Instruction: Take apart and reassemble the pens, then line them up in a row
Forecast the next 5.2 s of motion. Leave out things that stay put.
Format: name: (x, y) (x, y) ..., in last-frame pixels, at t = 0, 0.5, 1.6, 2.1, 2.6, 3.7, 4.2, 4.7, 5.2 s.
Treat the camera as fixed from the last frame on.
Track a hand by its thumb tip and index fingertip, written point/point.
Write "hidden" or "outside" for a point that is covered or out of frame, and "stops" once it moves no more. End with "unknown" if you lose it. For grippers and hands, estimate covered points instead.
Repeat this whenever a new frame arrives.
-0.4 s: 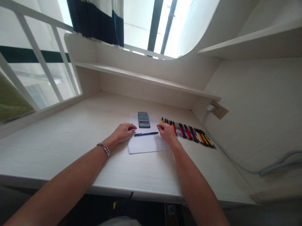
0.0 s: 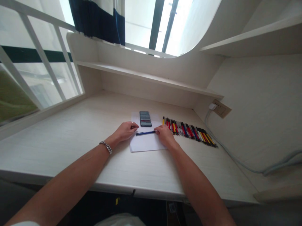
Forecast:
blue pen barrel: (147, 132) (147, 132) (146, 132) (146, 133) (146, 133) (138, 129) (140, 131) stops
black pen tip section: hidden hidden hidden hidden hidden (156, 129) (150, 130) stops
left hand: (137, 128)/(139, 128) (144, 133)/(145, 134) (144, 134)/(145, 133) (144, 134)/(145, 134) (144, 134)/(145, 134) (136, 130)/(141, 130) stops
right hand: (157, 131)/(154, 130) (152, 133)/(149, 132) (151, 130)/(150, 131) (150, 131)/(150, 132) (151, 130)/(150, 136) (156, 131)/(154, 129) (153, 129)/(150, 127) (155, 130)/(152, 130) (153, 132)/(151, 131)

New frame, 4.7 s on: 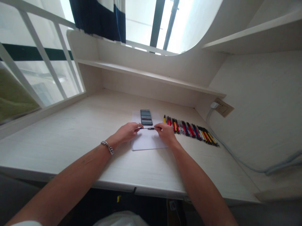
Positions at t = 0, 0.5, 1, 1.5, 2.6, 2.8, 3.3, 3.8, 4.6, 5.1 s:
blue pen barrel: (140, 128) (141, 130) (142, 129) (138, 127) (141, 129) (142, 129) (145, 130) (149, 136) (149, 137) (148, 132)
thin pen ink refill: (145, 129) (147, 130) (148, 130) stops
left hand: (139, 129)/(143, 129) (139, 130)/(143, 130) (141, 131)/(145, 130) (139, 128)/(141, 128) (140, 129)/(143, 129) (141, 129)/(144, 128) (146, 133)/(149, 131) (146, 137)/(147, 137) (140, 129)/(140, 130) (147, 136)/(148, 136)
right hand: (156, 129)/(153, 128) (154, 131)/(152, 130) (154, 130)/(152, 131) (159, 131)/(156, 132) (153, 133)/(150, 130) (152, 136)/(148, 132) (150, 132)/(148, 130) (156, 136)/(153, 136) (158, 137)/(157, 135) (153, 132)/(151, 130)

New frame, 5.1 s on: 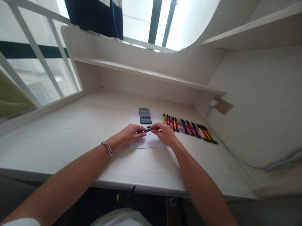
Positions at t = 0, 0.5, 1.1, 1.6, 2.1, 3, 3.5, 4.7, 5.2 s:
blue pen barrel: (147, 131) (144, 124) (145, 128) (146, 127) (143, 124) (140, 124) (142, 127) stops
thin pen ink refill: (149, 130) (148, 129) (149, 129) (149, 129) (151, 130) (152, 124) (151, 125) (152, 124) (150, 126)
left hand: (146, 134)/(147, 134) (144, 129)/(143, 128) (143, 132)/(145, 131) (145, 132)/(146, 131) (143, 129)/(144, 129) (139, 127)/(142, 126) (141, 130)/(144, 129) stops
right hand: (152, 131)/(150, 129) (151, 134)/(149, 134) (152, 127)/(150, 126) (151, 128)/(150, 125) (157, 131)/(157, 131) (161, 125)/(158, 126) (154, 123)/(152, 124) (160, 124)/(157, 124) (154, 129)/(151, 126)

